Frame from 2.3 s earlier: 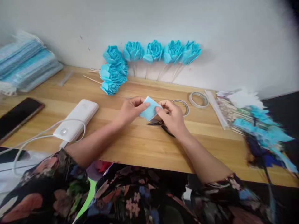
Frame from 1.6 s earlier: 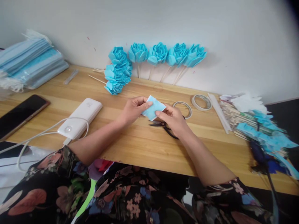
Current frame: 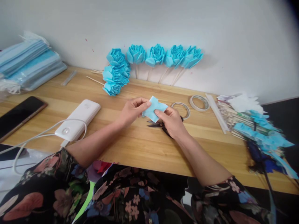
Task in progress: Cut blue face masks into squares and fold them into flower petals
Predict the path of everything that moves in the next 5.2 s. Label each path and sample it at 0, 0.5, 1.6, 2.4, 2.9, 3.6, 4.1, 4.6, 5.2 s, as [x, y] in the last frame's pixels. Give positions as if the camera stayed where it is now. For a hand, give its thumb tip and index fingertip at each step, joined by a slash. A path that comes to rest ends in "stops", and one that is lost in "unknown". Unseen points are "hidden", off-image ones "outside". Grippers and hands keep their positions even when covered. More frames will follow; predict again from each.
blue and white mask square: [155, 110] [161, 101] [157, 116] [159, 115] [160, 115] [155, 123] [145, 99] [148, 102] [152, 109]
black scissors: [162, 126] [162, 126] [162, 126] [162, 126] [162, 126] [162, 126] [163, 125] [171, 137] [177, 142]
left hand: [153, 102]/[148, 109] [148, 96]/[149, 104] [158, 118]/[157, 114] [158, 124]/[148, 128] [160, 126]/[156, 120] [158, 122]/[157, 121] [146, 98]/[144, 99] [148, 100]/[147, 100] [154, 107]/[155, 106]
right hand: [153, 110]/[153, 110] [163, 106]/[166, 110] [159, 107]/[159, 112] [164, 105]/[164, 109] [165, 105]/[165, 109] [156, 113]/[155, 116] [169, 126]/[165, 123] [182, 145]/[173, 142] [164, 113]/[155, 110]

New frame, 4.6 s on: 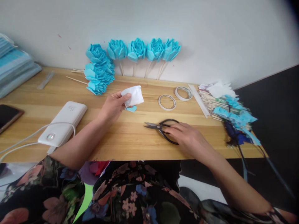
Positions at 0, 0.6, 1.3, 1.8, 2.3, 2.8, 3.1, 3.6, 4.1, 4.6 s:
blue and white mask square: [133, 96] [139, 103] [140, 103] [141, 103] [143, 109] [143, 118] stops
black scissors: [161, 128] [166, 131] [166, 131] [166, 131] [166, 131] [166, 131] [193, 128] [195, 126] [168, 117] [164, 114]
thin white tape roll: [167, 102] [167, 102] [167, 102] [167, 102] [167, 102] [167, 102] [168, 103] [161, 94] [151, 92] [154, 94]
left hand: [134, 95]/[133, 95] [141, 101]/[143, 100] [141, 102]/[144, 103] [141, 101]/[143, 104] [139, 111]/[144, 100] [157, 108]/[158, 108] [158, 105]/[161, 107] [158, 100]/[152, 101] [145, 102]/[143, 104] [148, 107]/[146, 107]
right hand: [170, 133]/[163, 132] [151, 106]/[142, 104] [147, 106]/[148, 107] [148, 107]/[148, 101] [160, 97]/[158, 92] [170, 137]/[164, 130] [192, 134]/[190, 120] [200, 124]/[179, 122] [172, 117]/[152, 117] [167, 114]/[151, 117]

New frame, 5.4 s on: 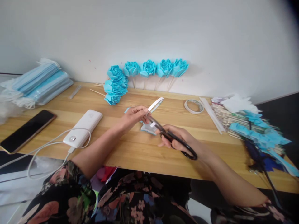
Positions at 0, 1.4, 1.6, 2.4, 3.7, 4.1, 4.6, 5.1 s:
blue and white mask square: [148, 129] [148, 129] [148, 129] [148, 129] [153, 121] [151, 121] [154, 125] [154, 125]
black scissors: [170, 135] [170, 145] [192, 150] [174, 135] [169, 140] stops
thin white tape roll: [156, 105] [157, 108] [167, 112] [191, 129] stops
left hand: [150, 109]/[150, 117] [153, 116]/[153, 118] [162, 119]/[163, 121] [150, 120]/[146, 122] [147, 107]/[147, 116] [153, 121]/[148, 125] [153, 127]/[149, 129] [153, 128]/[148, 129]
right hand: [169, 144]/[154, 135] [166, 150]/[154, 144] [192, 160]/[175, 138] [177, 132]/[174, 131] [159, 115]/[157, 120] [158, 116]/[153, 120] [158, 118]/[159, 124] [155, 118]/[156, 122]

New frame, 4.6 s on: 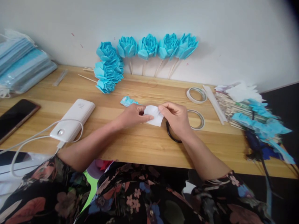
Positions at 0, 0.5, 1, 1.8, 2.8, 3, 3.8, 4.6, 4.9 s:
blue and white mask square: [154, 116] [155, 115] [150, 109] [148, 104] [151, 110] [154, 118] [158, 113] [155, 123] [159, 117]
left hand: [154, 118]/[149, 120] [153, 119]/[148, 120] [152, 111]/[148, 114] [153, 106]/[148, 112] [151, 110]/[144, 117] [154, 116]/[147, 122] [156, 120]/[148, 123] [153, 115]/[145, 121] [154, 116]/[149, 121]
right hand: [159, 108]/[159, 114] [156, 108]/[157, 112] [164, 105]/[157, 101] [156, 110]/[155, 111] [167, 102]/[161, 95] [154, 112]/[153, 114] [163, 104]/[162, 108] [154, 112]/[154, 114] [161, 106]/[160, 110]

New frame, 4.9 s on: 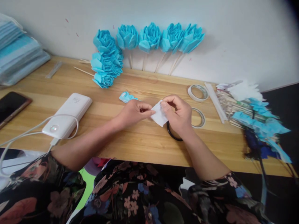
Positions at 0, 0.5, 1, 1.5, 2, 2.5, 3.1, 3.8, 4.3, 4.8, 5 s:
blue and white mask square: [159, 114] [162, 108] [159, 111] [157, 115] [159, 113] [153, 119] [158, 113] [155, 122] [145, 99] [148, 101] [149, 101]
left hand: [155, 113]/[149, 119] [155, 110]/[147, 116] [156, 100]/[154, 101] [157, 121]/[150, 121] [156, 122]/[152, 121] [159, 121]/[151, 122] [156, 127]/[146, 126] [156, 121]/[153, 124] [147, 96]/[147, 98] [150, 98]/[150, 100] [150, 100]/[151, 100]
right hand: [162, 103]/[161, 106] [170, 98]/[168, 101] [165, 101]/[165, 104] [160, 105]/[159, 108] [166, 101]/[165, 104] [154, 110]/[154, 112] [163, 102]/[163, 105] [154, 110]/[154, 113] [160, 105]/[156, 94] [158, 105]/[156, 106] [158, 104]/[157, 106]

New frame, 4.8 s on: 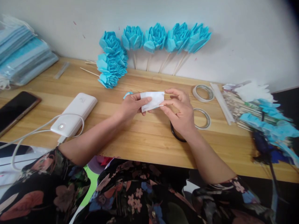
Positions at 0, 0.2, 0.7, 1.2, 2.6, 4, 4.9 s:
blue and white mask square: [152, 101] [153, 101] [155, 101] [156, 98] [160, 99] [162, 109] [153, 96]
left hand: [154, 99]/[154, 100] [155, 100]/[155, 101] [156, 94]/[155, 102] [157, 105]/[154, 91] [160, 104]/[154, 111] [160, 110]/[151, 115] [152, 95]/[148, 101]
right hand: [162, 105]/[160, 106] [163, 104]/[161, 106] [164, 104]/[164, 107] [166, 103]/[165, 107] [160, 105]/[162, 91] [163, 103]/[161, 92] [160, 108]/[157, 93]

